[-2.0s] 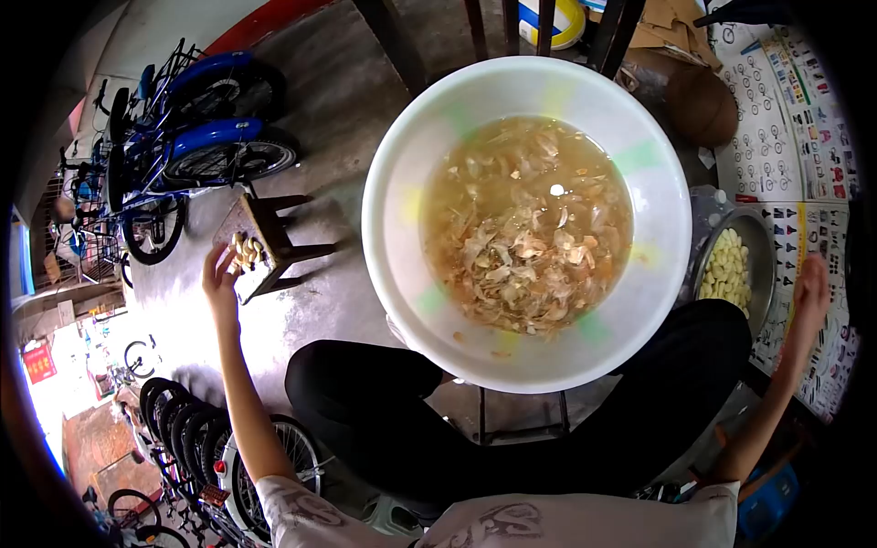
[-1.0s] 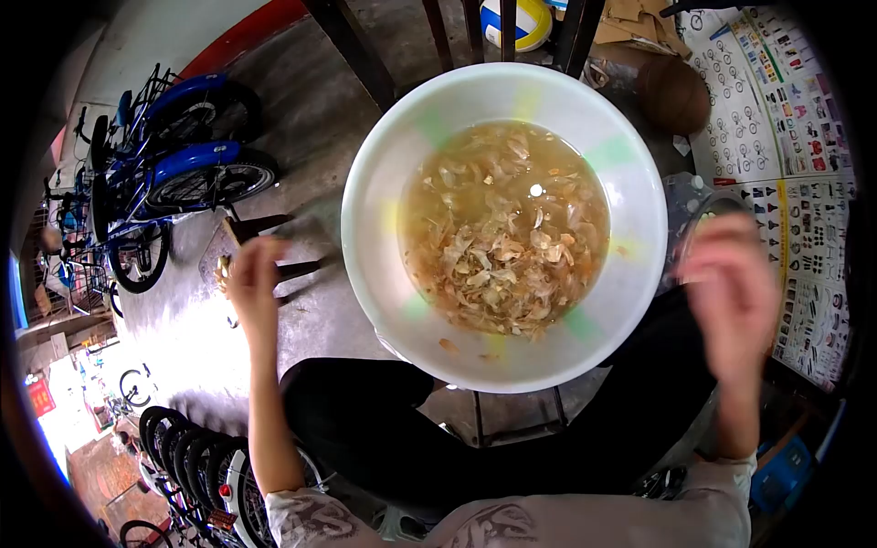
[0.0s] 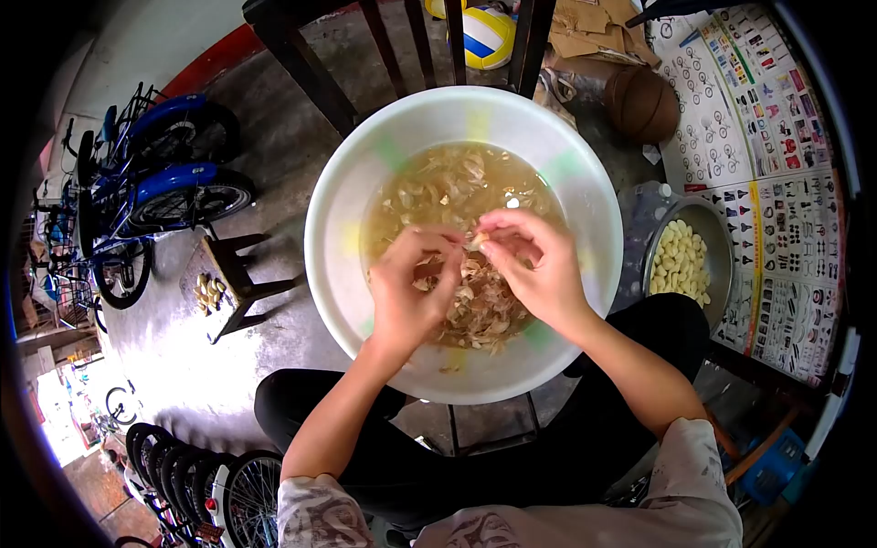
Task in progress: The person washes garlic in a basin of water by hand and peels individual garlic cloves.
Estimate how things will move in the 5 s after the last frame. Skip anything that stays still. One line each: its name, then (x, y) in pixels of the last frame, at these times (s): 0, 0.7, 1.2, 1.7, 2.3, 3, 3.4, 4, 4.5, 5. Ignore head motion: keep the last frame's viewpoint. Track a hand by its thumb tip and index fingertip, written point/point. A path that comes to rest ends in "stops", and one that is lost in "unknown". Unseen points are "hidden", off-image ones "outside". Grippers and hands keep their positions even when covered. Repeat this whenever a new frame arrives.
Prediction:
small pale garlic clove: (478, 240) (469, 254) (475, 268) (476, 273) (466, 269) (481, 272) (483, 265) (464, 266) (473, 281) (463, 273)
left hand: (457, 258)/(459, 247) (466, 263)/(465, 254) (476, 280)/(470, 266) (480, 286)/(478, 266) (464, 267)/(466, 250) (488, 288)/(477, 267) (489, 279)/(481, 260) (471, 284)/(461, 241) (479, 294)/(470, 260) (471, 286)/(466, 266)
right hand: (485, 247)/(483, 222) (484, 257)/(482, 252) (492, 271)/(491, 262) (489, 279)/(489, 272) (484, 281)/(488, 273) (497, 272)/(501, 262) (497, 269)/(505, 265) (492, 264)/(485, 250) (491, 285)/(493, 281) (481, 285)/(484, 272)

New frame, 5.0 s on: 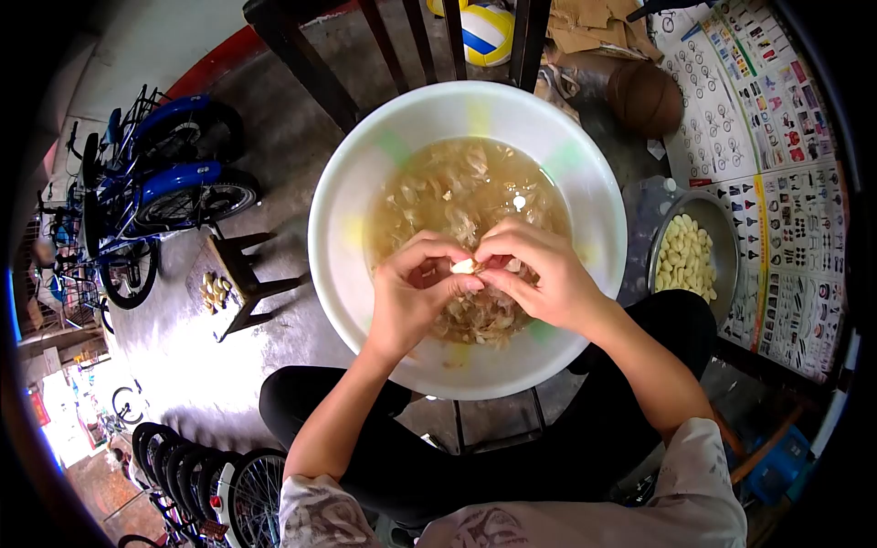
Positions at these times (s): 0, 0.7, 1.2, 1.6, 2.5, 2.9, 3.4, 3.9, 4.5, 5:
small pale garlic clove: (465, 266) (471, 258) (471, 264) (469, 259) (476, 267) (476, 279) (469, 273) (469, 281) (469, 281) (467, 265)
left hand: (473, 280)/(468, 259) (473, 275)/(467, 252) (472, 274)/(461, 257) (467, 266)/(460, 244) (469, 275)/(466, 242) (468, 287)/(470, 258) (462, 286)/(465, 261) (459, 288)/(464, 256) (458, 291)/(464, 260) (458, 280)/(459, 250)
right hand: (483, 278)/(486, 265) (482, 257)/(491, 254) (487, 261)/(484, 247) (484, 259)/(483, 235) (488, 276)/(484, 263) (483, 288)/(485, 275) (475, 286)/(485, 275) (486, 282)/(485, 275) (479, 283)/(486, 276) (480, 278)/(485, 272)

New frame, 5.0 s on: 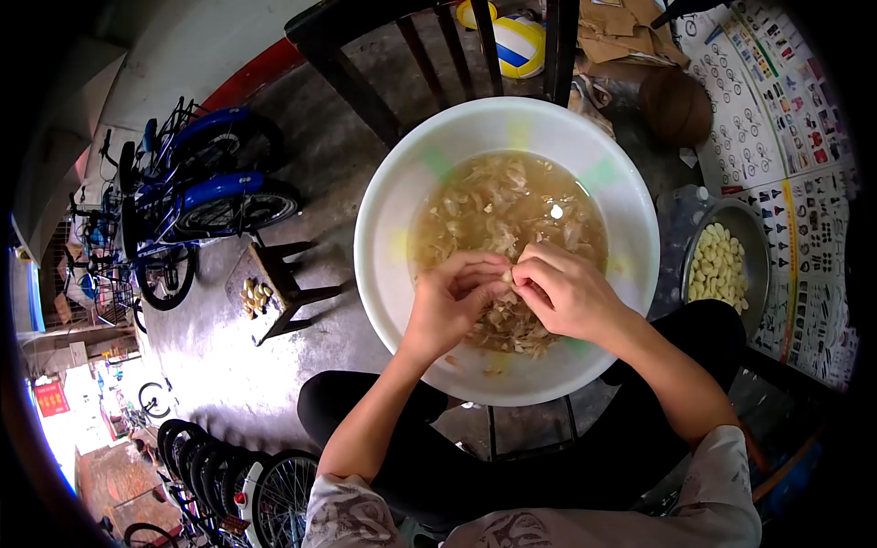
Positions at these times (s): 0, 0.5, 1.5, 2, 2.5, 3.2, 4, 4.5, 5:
small pale garlic clove: (508, 275) (492, 259) (499, 268) (502, 273) (503, 272) (499, 270) hidden hidden hidden
left hand: (500, 290)/(501, 261) (483, 262)/(483, 242) (499, 283)/(494, 254) (492, 280)/(481, 247) (493, 280)/(489, 255) (486, 272)/(488, 262) (509, 279)/(506, 258) (267, 359)/(276, 326) (256, 308)/(228, 303)
right hand: (520, 288)/(525, 282) (517, 286)/(518, 263) (520, 280)/(521, 269) (514, 274)/(517, 266) (512, 279)/(517, 266) (518, 276)/(514, 269) (519, 272)/(500, 263) (774, 253)/(764, 247) (754, 265)/(756, 250)

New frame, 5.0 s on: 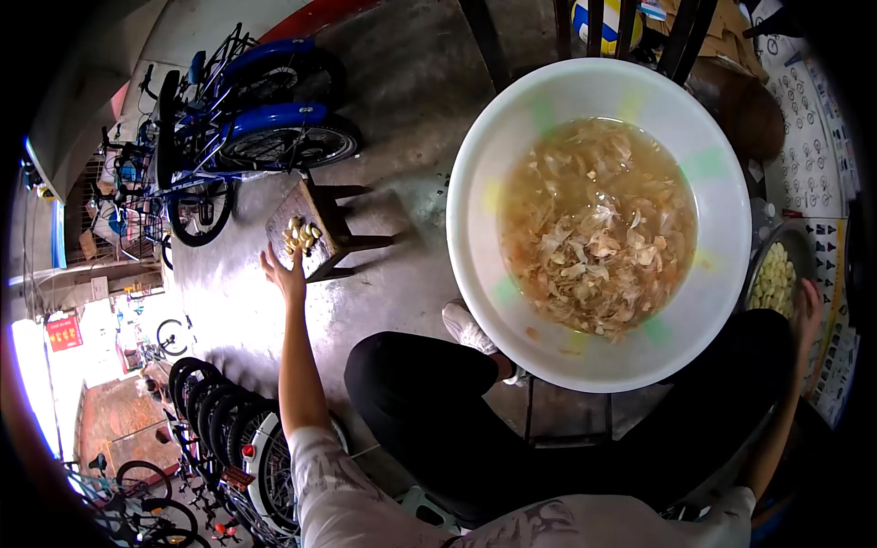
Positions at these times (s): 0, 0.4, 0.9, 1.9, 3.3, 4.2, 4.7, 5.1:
handful of unpeeled garlic cloves: (300, 236) (300, 231) (287, 231) (267, 236) (599, 235) (562, 217) (555, 223) (529, 223)
left hand: (300, 250)/(269, 242) (304, 226)/(285, 226) (284, 225)/(276, 230) (245, 235)/(254, 232) (593, 190)/(607, 208) (558, 183)/(565, 196) (558, 180)/(579, 153) (536, 179)/(560, 161)
right hand: (802, 295)/(806, 280) (805, 344)/(806, 329) (794, 354)/(799, 339) (833, 343)/(838, 324) (636, 197)/(626, 197) (637, 228)/(618, 225) (558, 261)/(562, 258) (562, 254)/(567, 255)

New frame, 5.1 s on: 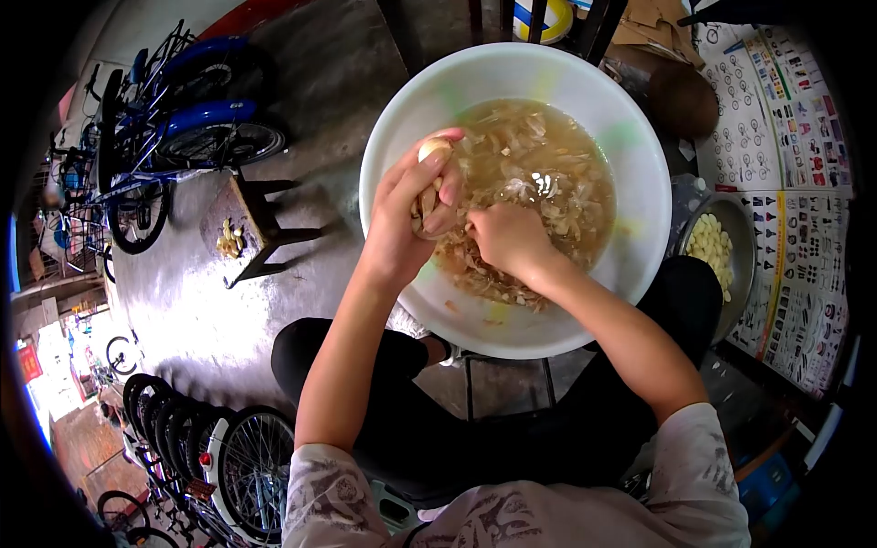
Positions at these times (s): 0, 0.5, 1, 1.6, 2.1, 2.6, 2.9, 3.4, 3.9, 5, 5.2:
handful of unpeeled garlic cloves: (430, 192) (417, 185) (443, 195) (464, 219) (455, 213) (417, 205) (434, 208) (454, 215) (455, 207) (398, 173) (408, 178)
small yellowish garlic clove: hidden (472, 226) (485, 219) (494, 235) (515, 235) hidden hidden hidden hidden hidden hidden
left hand: (435, 151)/(462, 134) (416, 144)/(444, 130) (454, 186)/(457, 196) (483, 227)/(479, 212) (480, 220)/(486, 217) (429, 174)/(445, 173) (448, 187)/(458, 186) (466, 192)/(476, 192) (473, 192)/(478, 192) (419, 168)/(415, 180) (434, 177)/(441, 176)
right hand: (478, 229)/(484, 230) (484, 236)/(466, 239) (491, 232)/(484, 235) (496, 241)/(488, 242) (520, 246)/(500, 255) (525, 242)/(520, 248) (525, 228)/(516, 223) (506, 228)/(505, 223) (522, 226)/(497, 221) (472, 210)/(476, 216) (494, 208)/(490, 221)

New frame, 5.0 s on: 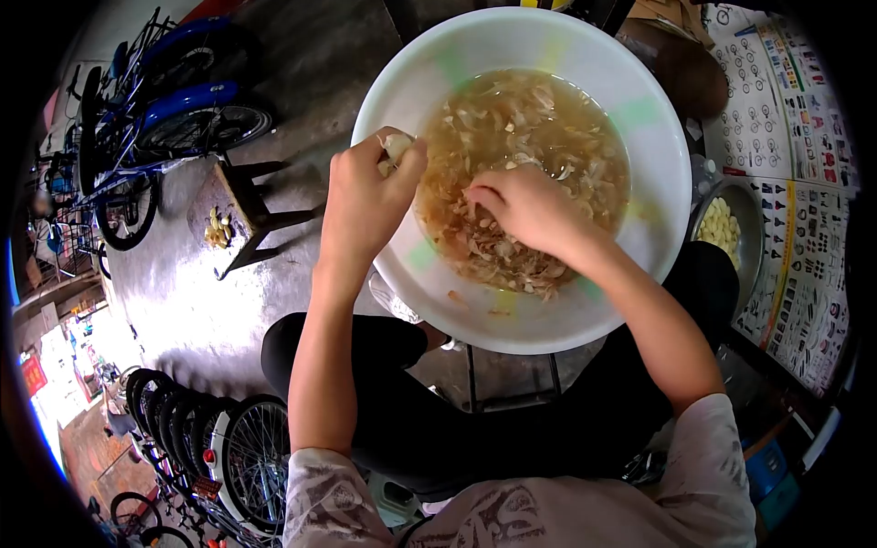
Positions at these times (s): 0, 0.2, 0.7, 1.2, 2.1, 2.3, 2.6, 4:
handful of unpeeled garlic cloves: (392, 153) (404, 159) (440, 180) (463, 209) (470, 212) (474, 213) (475, 219) (469, 212)
small yellowish garlic clove: hidden hidden hidden (532, 220) (519, 194) (522, 200) (520, 206) (529, 194)
left hand: (416, 147)/(412, 160) (434, 157)/(441, 155) (476, 174)/(487, 180) (499, 206)/(500, 197) (505, 203)/(508, 190) (511, 208)/(514, 197) (513, 215)/(510, 200) (522, 198)/(524, 204)
right hand: (476, 192)/(480, 198) (502, 190)/(497, 205) (541, 209)/(525, 219) (539, 226)/(512, 214) (540, 201)/(538, 190) (542, 202)/(541, 191) (539, 206)/(538, 197) (547, 196)/(547, 190)

